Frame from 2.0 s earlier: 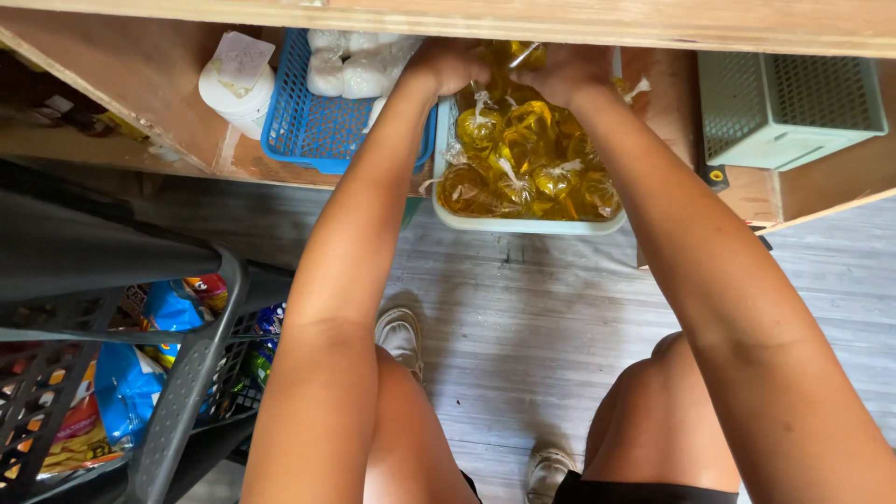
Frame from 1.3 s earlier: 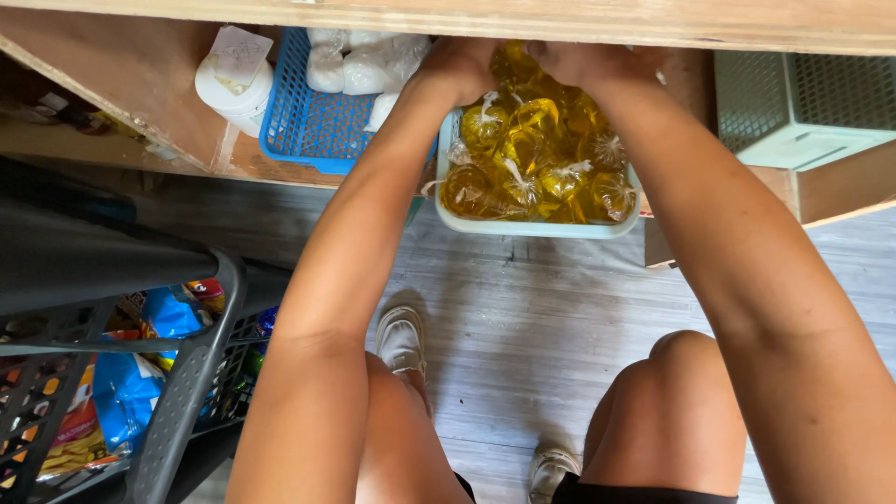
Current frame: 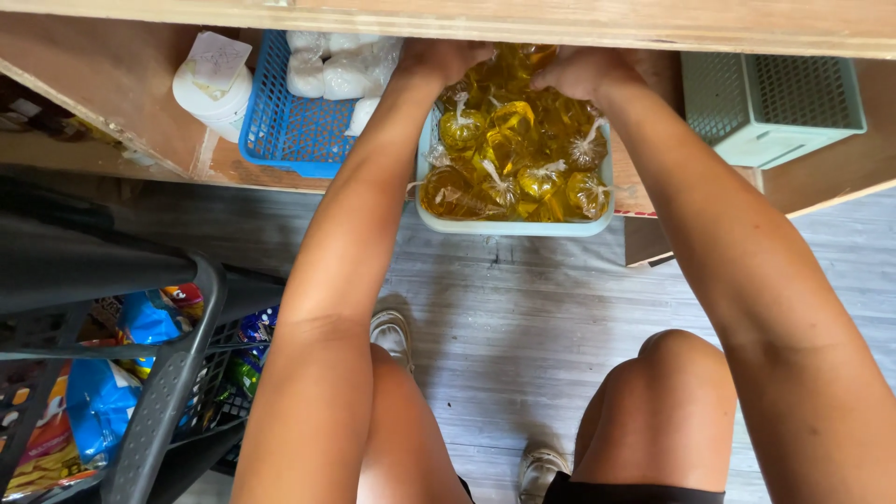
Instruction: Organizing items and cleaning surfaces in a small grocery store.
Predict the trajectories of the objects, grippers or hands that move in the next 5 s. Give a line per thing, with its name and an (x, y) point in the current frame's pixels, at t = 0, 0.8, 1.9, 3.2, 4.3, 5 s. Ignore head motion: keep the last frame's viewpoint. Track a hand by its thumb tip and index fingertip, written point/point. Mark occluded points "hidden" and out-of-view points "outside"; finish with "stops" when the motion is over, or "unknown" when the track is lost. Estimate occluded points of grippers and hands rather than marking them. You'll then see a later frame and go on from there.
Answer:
knotted pouch of yellow oil: hidden (571, 184) (571, 184) (571, 184) (533, 176) (516, 156)
knotted pouch of yellow oil: hidden hidden (483, 218) (483, 218) (474, 200) (457, 156)
left hand: (493, 54)/(481, 28) (503, 116)/(475, 80) (486, 114)/(478, 79) (447, 197)/(439, 137) (460, 184)/(459, 131) (478, 126)/(463, 90)
right hand: (533, 84)/(552, 63) (543, 139)/(553, 84) (548, 158)/(526, 104) (577, 131)/(599, 89) (517, 127)/(525, 122) (509, 107)/(519, 116)

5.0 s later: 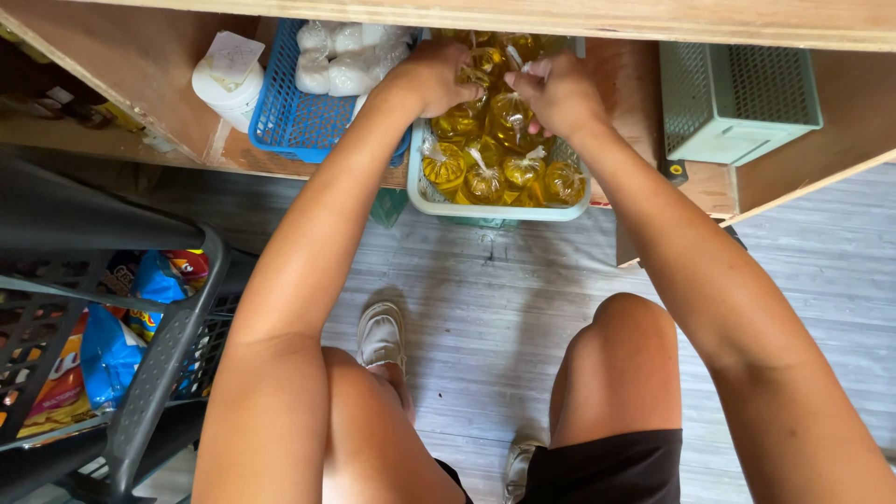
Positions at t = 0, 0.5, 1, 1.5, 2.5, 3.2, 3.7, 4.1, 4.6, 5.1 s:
knotted pouch of yellow oil: (563, 183) (557, 173) (554, 172) (561, 147) (544, 171) (570, 132) (554, 108) (541, 89) hidden hidden
knotted pouch of yellow oil: (524, 169) (524, 169) (524, 169) (525, 182) (517, 150) (519, 146) (513, 140) (507, 143) (523, 143) (541, 125)
left hand: (480, 95)/(468, 63) (470, 173)/(465, 140) (475, 194)/(473, 178) (528, 188)/(516, 161) (515, 142)/(522, 99) (508, 163)/(506, 121) (507, 167)/(505, 121) (507, 132)/(511, 117) (517, 107)/(530, 104) (514, 97)/(528, 96)
right hand: (509, 76)/(518, 88) (544, 209)/(555, 156) (567, 153)/(560, 149) (574, 94)/(567, 89) (559, 165)/(560, 156) (571, 93)/(572, 99) (528, 32)/(546, 16) (547, 122)/(564, 98) (498, 213)/(513, 202) (534, 176)/(542, 178)

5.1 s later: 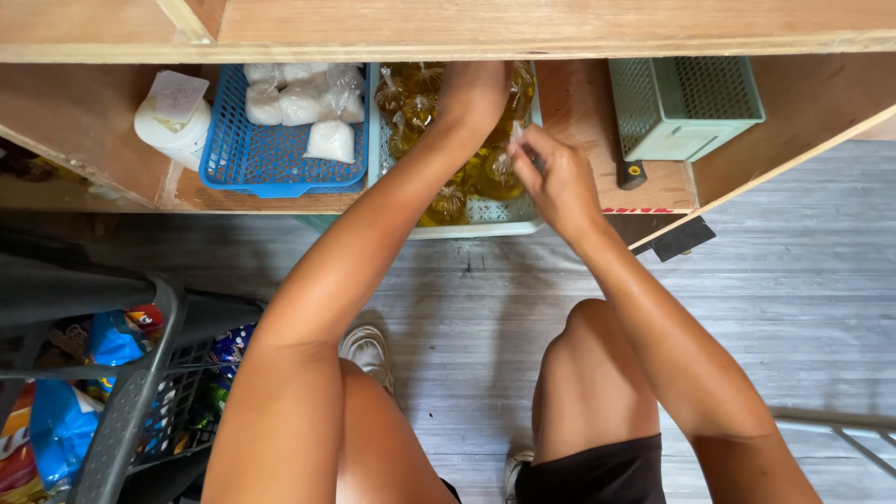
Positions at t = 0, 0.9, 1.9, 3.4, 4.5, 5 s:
pale blue basket of oil pouches: (456, 147) (456, 147) (456, 147) (456, 147) (456, 147) (489, 95)
knotted pouch of yellow oil: (514, 98) (530, 72) stops
knotted pouch of yellow oil: (494, 174) (488, 164) (462, 161) hidden hidden hidden
left hand: (485, 73)/(498, 71) (429, 202)/(423, 166) (449, 78)/(436, 76) (447, 92)/(429, 40) (469, 146)/(443, 155) (425, 203)/(454, 143)
right hand: (509, 150)/(518, 152) (490, 151)/(491, 142) (438, 157)/(473, 94) (461, 151)/(472, 81) (480, 150)/(490, 80) (509, 192)/(537, 118)

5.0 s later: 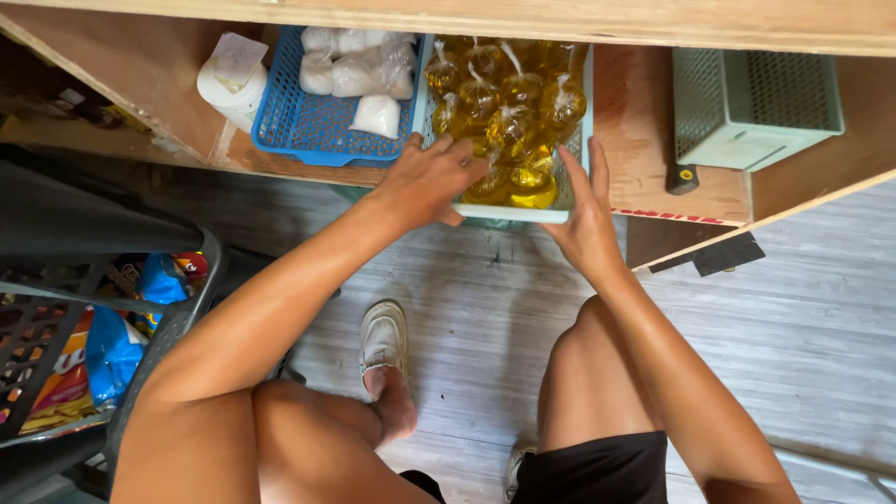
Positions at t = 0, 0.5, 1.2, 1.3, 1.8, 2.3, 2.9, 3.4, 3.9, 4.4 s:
pale blue basket of oil pouches: (501, 126) (502, 124) (447, 141) (444, 134) (447, 143) (440, 157) (446, 161) (731, 190) stops
empty gray-green perforated basket: (753, 108) (753, 108) (657, 123) (617, 122) (579, 137) (569, 147) outside stops
left hand: (452, 225)/(481, 170) (456, 208)/(459, 164) (417, 221)/(416, 200) (414, 219)/(414, 199) (419, 223)/(416, 203) (418, 239)/(409, 216) (520, 263)/(516, 212) outside unknown
right hand: (534, 218)/(562, 147) (522, 208)/(557, 132) (616, 160)/(631, 152) (574, 179)/(589, 173) (532, 188)/(544, 179) (520, 204)/(531, 180) (577, 236)/(589, 184) outside unknown

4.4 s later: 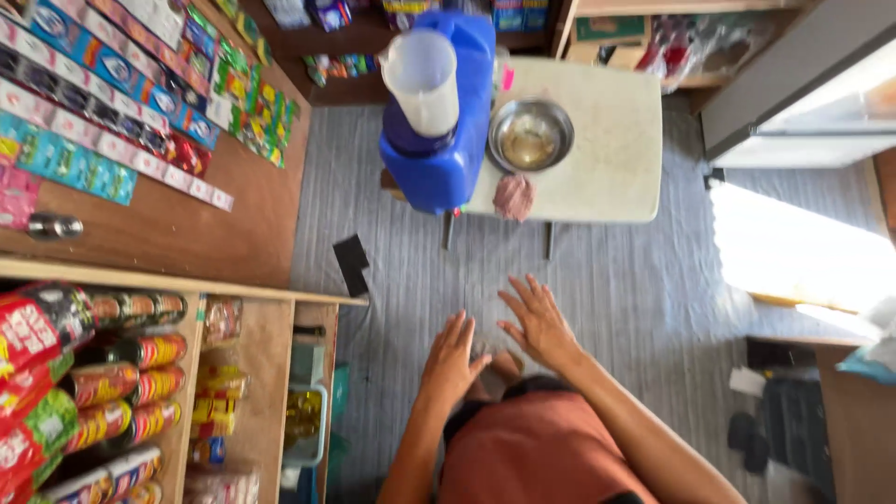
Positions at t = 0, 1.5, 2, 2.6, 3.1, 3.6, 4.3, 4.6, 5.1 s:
brown textured cloth: (391, 182) (391, 182) (424, 142) (378, 130) (499, 215) (679, 197) (689, 91) (665, 97) (644, 95)
left hand: (487, 357)/(469, 318) (417, 195)/(404, 188) (420, 173)/(407, 169) (363, 145)/(364, 146) (482, 225)/(497, 219) (669, 187)/(682, 160) (640, 97)/(653, 80) (621, 139)/(632, 125) (646, 136)/(637, 110)
right hand: (500, 325)/(501, 291) (433, 235)/(433, 207) (394, 221)/(405, 202) (408, 201)/(411, 196) (509, 230)/(517, 215) (681, 227)/(677, 214) (714, 115)/(721, 108) (691, 142)/(694, 129) (671, 135)/(673, 130)

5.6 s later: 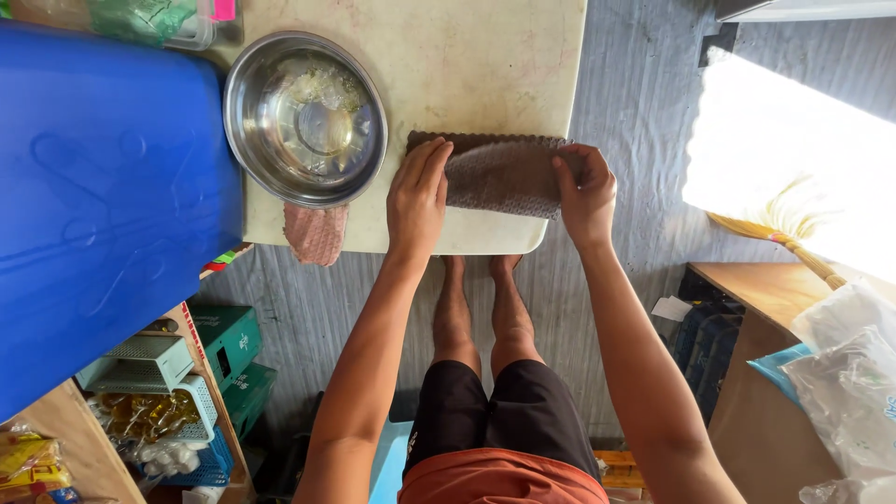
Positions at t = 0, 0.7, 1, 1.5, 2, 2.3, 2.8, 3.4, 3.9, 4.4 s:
brown textured cloth: (493, 174) (483, 159) (481, 173) (481, 224) (470, 204) (458, 207) (486, 200) (470, 239) (489, 272) (481, 280)
left hand: (440, 174)/(447, 143) (441, 212)/(448, 190) (431, 222)/(434, 205) (424, 215)/(417, 189) (462, 248)/(448, 210) (458, 247)/(440, 209) (440, 243)/(428, 231) (400, 251)/(395, 236) (472, 274)/(464, 258) (427, 286)/(411, 273)
right hand: (555, 160)/(561, 153) (499, 212)/(483, 180) (495, 230)/(492, 192) (527, 206)/(529, 175) (467, 227)/(495, 191) (498, 197)/(539, 168) (535, 169)/(546, 161) (558, 245)/(559, 243) (527, 262)/(528, 243) (553, 283)/(559, 267)

